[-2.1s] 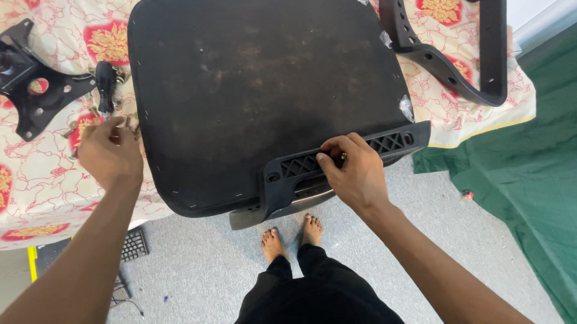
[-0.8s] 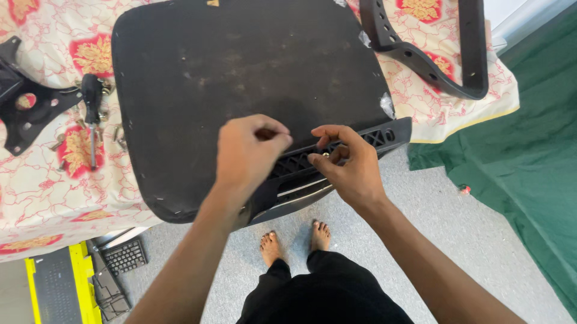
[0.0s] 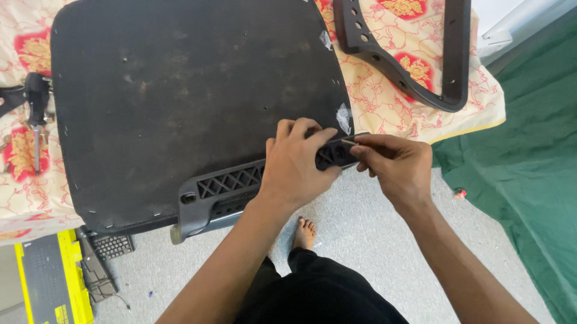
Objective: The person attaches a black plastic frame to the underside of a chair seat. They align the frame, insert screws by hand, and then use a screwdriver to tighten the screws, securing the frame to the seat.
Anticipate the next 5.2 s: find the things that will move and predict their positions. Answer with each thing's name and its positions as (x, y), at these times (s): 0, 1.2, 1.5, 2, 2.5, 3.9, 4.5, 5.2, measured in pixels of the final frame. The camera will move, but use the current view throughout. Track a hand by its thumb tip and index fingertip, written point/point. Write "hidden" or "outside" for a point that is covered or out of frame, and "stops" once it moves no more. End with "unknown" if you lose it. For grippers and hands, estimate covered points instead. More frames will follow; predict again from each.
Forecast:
small metal screw: (349, 142) hidden hidden (331, 158) hidden (333, 157) hidden hidden
left hand: (333, 173)/(332, 136) (328, 177)/(326, 144) stops
right hand: (355, 149)/(355, 140) (329, 152)/(346, 161) (325, 146)/(348, 166) (338, 160)/(334, 151) (327, 150)/(343, 155) (336, 167)/(337, 149) (327, 156)/(343, 152) (338, 160)/(333, 151)

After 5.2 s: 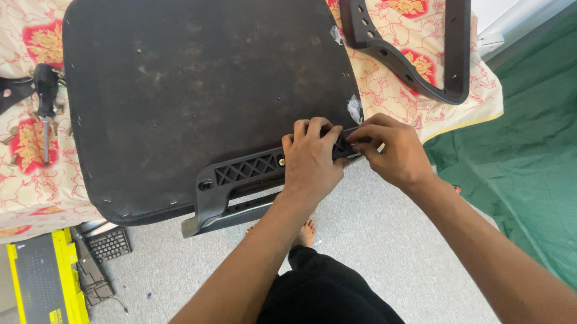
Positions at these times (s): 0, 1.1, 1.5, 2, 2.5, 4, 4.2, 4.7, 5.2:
black plastic armrest frame: (272, 172) (271, 172) (277, 171) (260, 173) (255, 174) (269, 168) stops
small metal screw: hidden hidden hidden hidden (73, 126) (203, 184) stops
left hand: (344, 162)/(341, 130) (333, 164)/(336, 128) (217, 132)/(208, 109) (86, 151)/(83, 142) (72, 130)/(68, 123) (221, 203)/(206, 168) (219, 202)/(206, 169) (232, 227)/(205, 165) (226, 214)/(203, 166)
right hand: (357, 147)/(352, 138) (348, 144)/(366, 144) (333, 139)/(348, 128) (245, 167)/(253, 153) (248, 163)/(251, 146) (207, 184)/(205, 174) (212, 185)/(207, 176) (206, 188)/(203, 179) (207, 187)/(203, 181)

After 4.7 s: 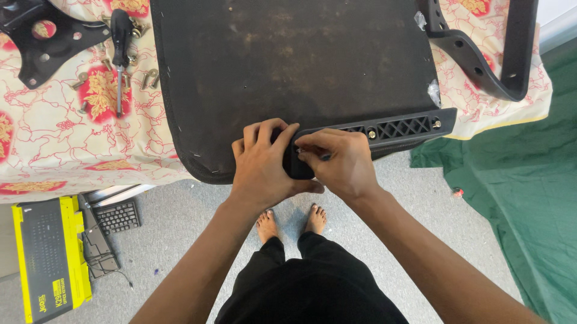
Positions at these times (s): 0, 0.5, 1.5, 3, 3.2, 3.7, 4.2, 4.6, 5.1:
left hand: (321, 195)/(295, 132) (309, 183)/(294, 132) (310, 184)/(296, 134) (318, 187)/(295, 137) (321, 185)/(296, 138) (308, 189)/(300, 137) stops
right hand: (303, 153)/(301, 144) (303, 153)/(300, 146) (298, 150)/(299, 144) (290, 152)/(302, 145) (289, 149)/(305, 150) (303, 154)/(304, 145) (294, 155)/(308, 147) stops

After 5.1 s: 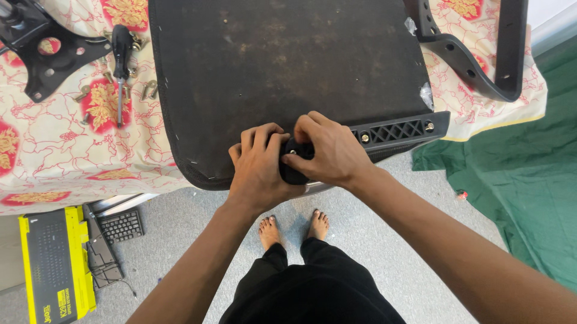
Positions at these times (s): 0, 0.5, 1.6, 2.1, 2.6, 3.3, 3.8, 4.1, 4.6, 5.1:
right hand: (287, 158)/(303, 145) (284, 151)/(298, 147) (293, 159)/(303, 144) (286, 156)/(302, 150) (289, 156)/(309, 152) (288, 152)/(302, 150) (299, 155)/(298, 150) (287, 154)/(306, 152) (298, 156)/(301, 148) (295, 155)/(306, 152)

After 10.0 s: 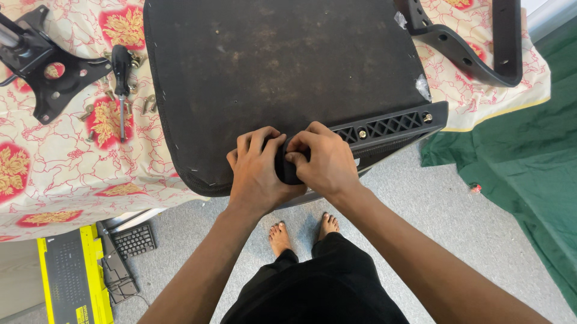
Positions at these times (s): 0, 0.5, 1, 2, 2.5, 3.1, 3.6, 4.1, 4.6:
black-handled screwdriver: (122, 86) (122, 86) (122, 86) (122, 86) (118, 77) outside (386, 69) (379, 96) (350, 97)
black plastic armrest frame: (358, 139) (357, 138) (356, 137) (352, 133) (357, 136) (372, 133) (372, 133) (332, 136) (326, 145)
left hand: (303, 186)/(287, 143) (309, 183)/(284, 140) (305, 181)/(284, 138) (130, 124)/(123, 122) (118, 124)/(107, 132) (200, 105)/(207, 108) (331, 156)/(337, 158) (291, 171)/(290, 148) (301, 162)/(301, 153)
right hand: (292, 155)/(293, 152) (297, 167)/(297, 151) (300, 168)/(299, 145) (303, 160)/(295, 136) (306, 162)/(297, 135) (316, 119)/(310, 95) (366, 84)/(411, 20) (365, 113)/(429, 52) (341, 123)/(390, 63)

